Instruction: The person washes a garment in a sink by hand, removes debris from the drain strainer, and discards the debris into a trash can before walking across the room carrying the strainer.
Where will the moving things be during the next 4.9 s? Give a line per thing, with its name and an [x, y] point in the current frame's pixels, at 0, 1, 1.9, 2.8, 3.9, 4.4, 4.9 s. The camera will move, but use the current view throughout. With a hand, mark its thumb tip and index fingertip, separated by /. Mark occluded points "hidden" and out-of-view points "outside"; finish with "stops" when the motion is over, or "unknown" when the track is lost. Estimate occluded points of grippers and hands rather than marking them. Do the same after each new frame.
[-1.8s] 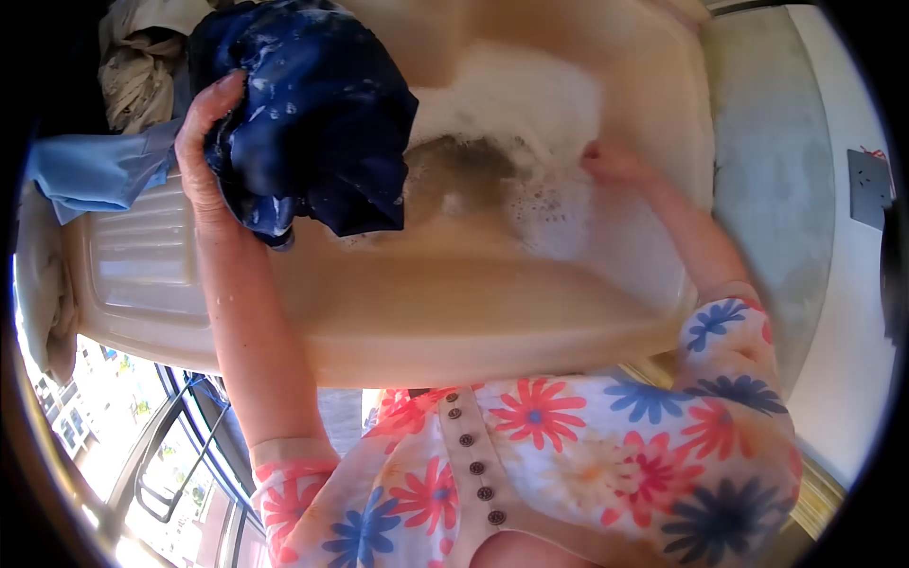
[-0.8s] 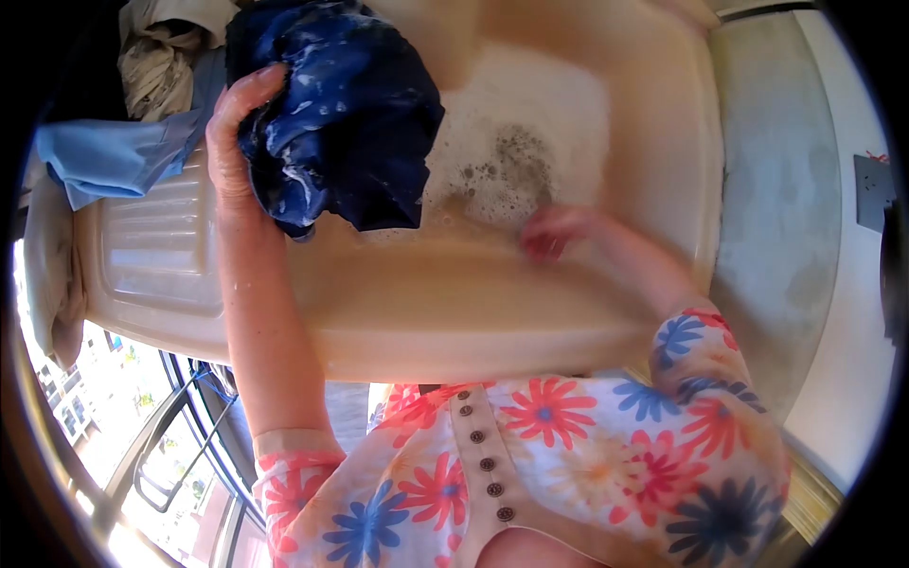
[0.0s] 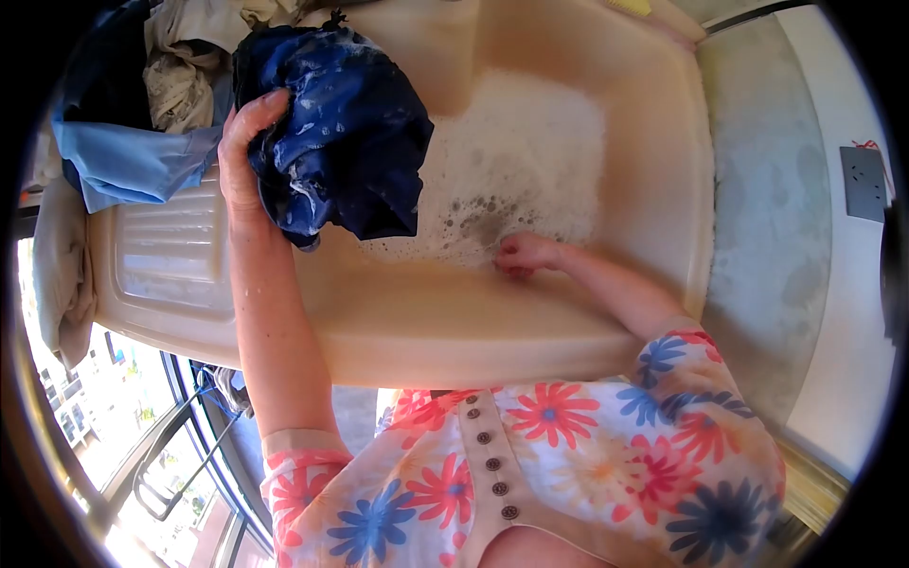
wet navy blue garment: [337, 135] [331, 134] [328, 133] [324, 133] [315, 129] [316, 134] [327, 163]
left hand: [253, 103]/[274, 90] [246, 106]/[266, 87] [252, 97]/[277, 86] [262, 99]/[272, 79] [231, 100]/[267, 79] [235, 113]/[286, 64] [269, 172]/[310, 51]
right hand: [498, 263]/[503, 269] [497, 263]/[495, 259] [481, 191]/[479, 184] [460, 199]/[451, 187] [502, 167]/[493, 148] outside outside

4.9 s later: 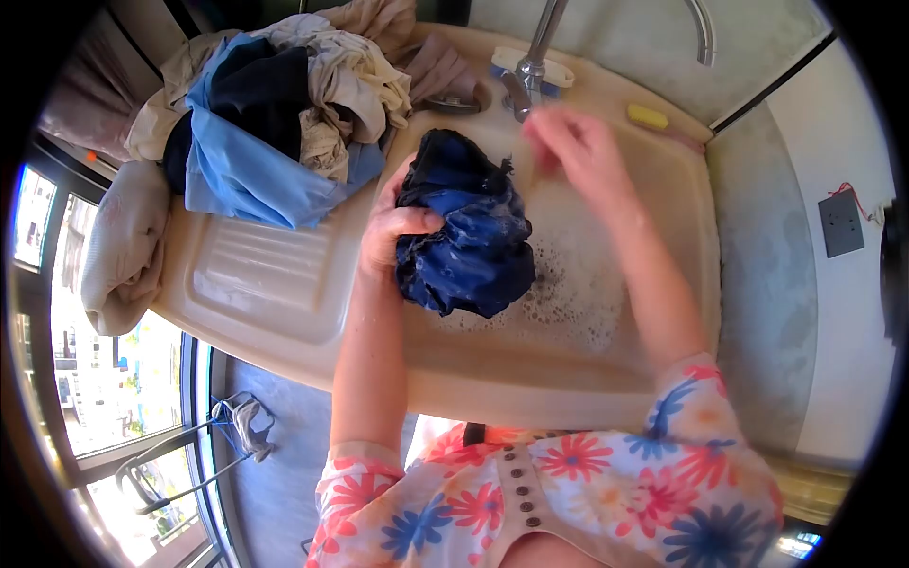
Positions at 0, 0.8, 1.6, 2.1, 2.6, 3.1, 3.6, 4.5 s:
wet navy blue garment: [462, 227] [477, 241] [471, 234] [463, 225] [463, 224] [461, 222] stops
left hand: [434, 222]/[453, 157] [447, 237]/[471, 170] [441, 220]/[462, 171] [437, 214]/[452, 166] [441, 214]/[454, 166] [440, 213]/[449, 166] stops
right hand: [521, 122]/[520, 135] [545, 170]/[536, 157] [496, 100]/[500, 78] [520, 251]/[520, 252] [524, 280]/[524, 273] [527, 268]/[526, 267] stops

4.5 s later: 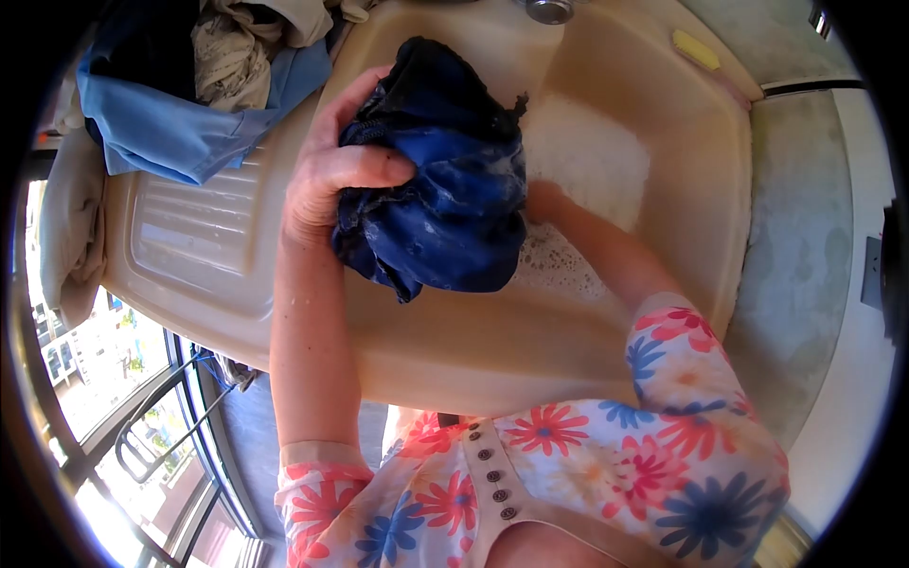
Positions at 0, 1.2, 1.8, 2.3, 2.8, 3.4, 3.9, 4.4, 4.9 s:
right hand: [528, 203]/[527, 202] [522, 207]/[521, 205] [524, 212]/[522, 207] [523, 192]/[520, 191] [542, 182]/[540, 182] [510, 201]/[524, 203] [514, 214]/[519, 213] [524, 196]/[523, 194] [525, 193]/[526, 191]

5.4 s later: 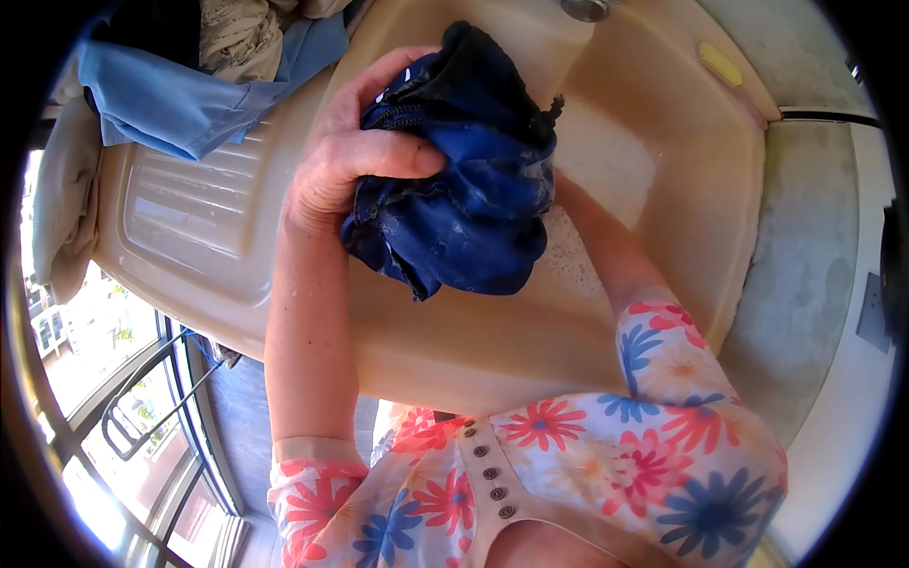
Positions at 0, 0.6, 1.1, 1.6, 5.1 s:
right hand: [539, 192]/[541, 190] [532, 194]/[532, 190] [535, 195]/[534, 195] [563, 181]/[563, 187] unknown

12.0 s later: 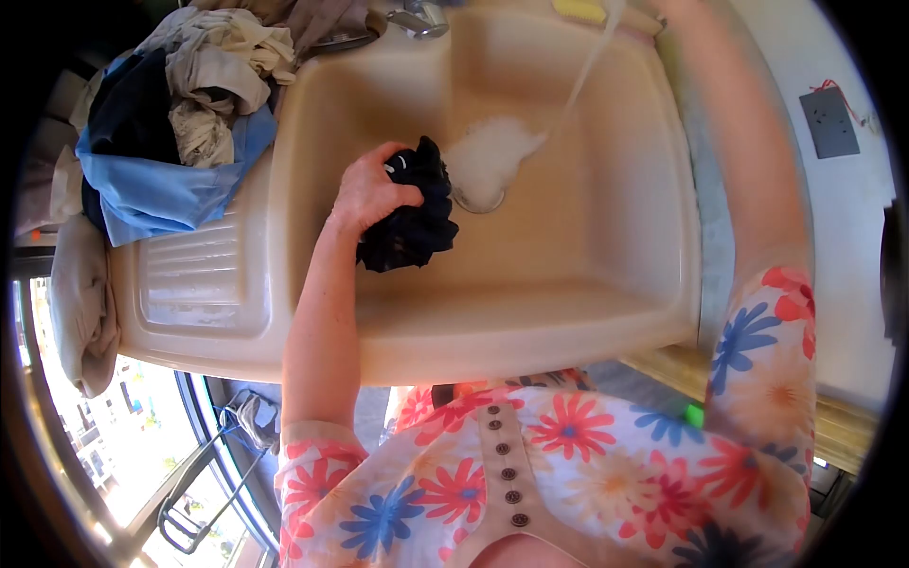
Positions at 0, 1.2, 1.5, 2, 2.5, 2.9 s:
wet navy blue garment: hidden [404, 202] [405, 200] [371, 170] stops

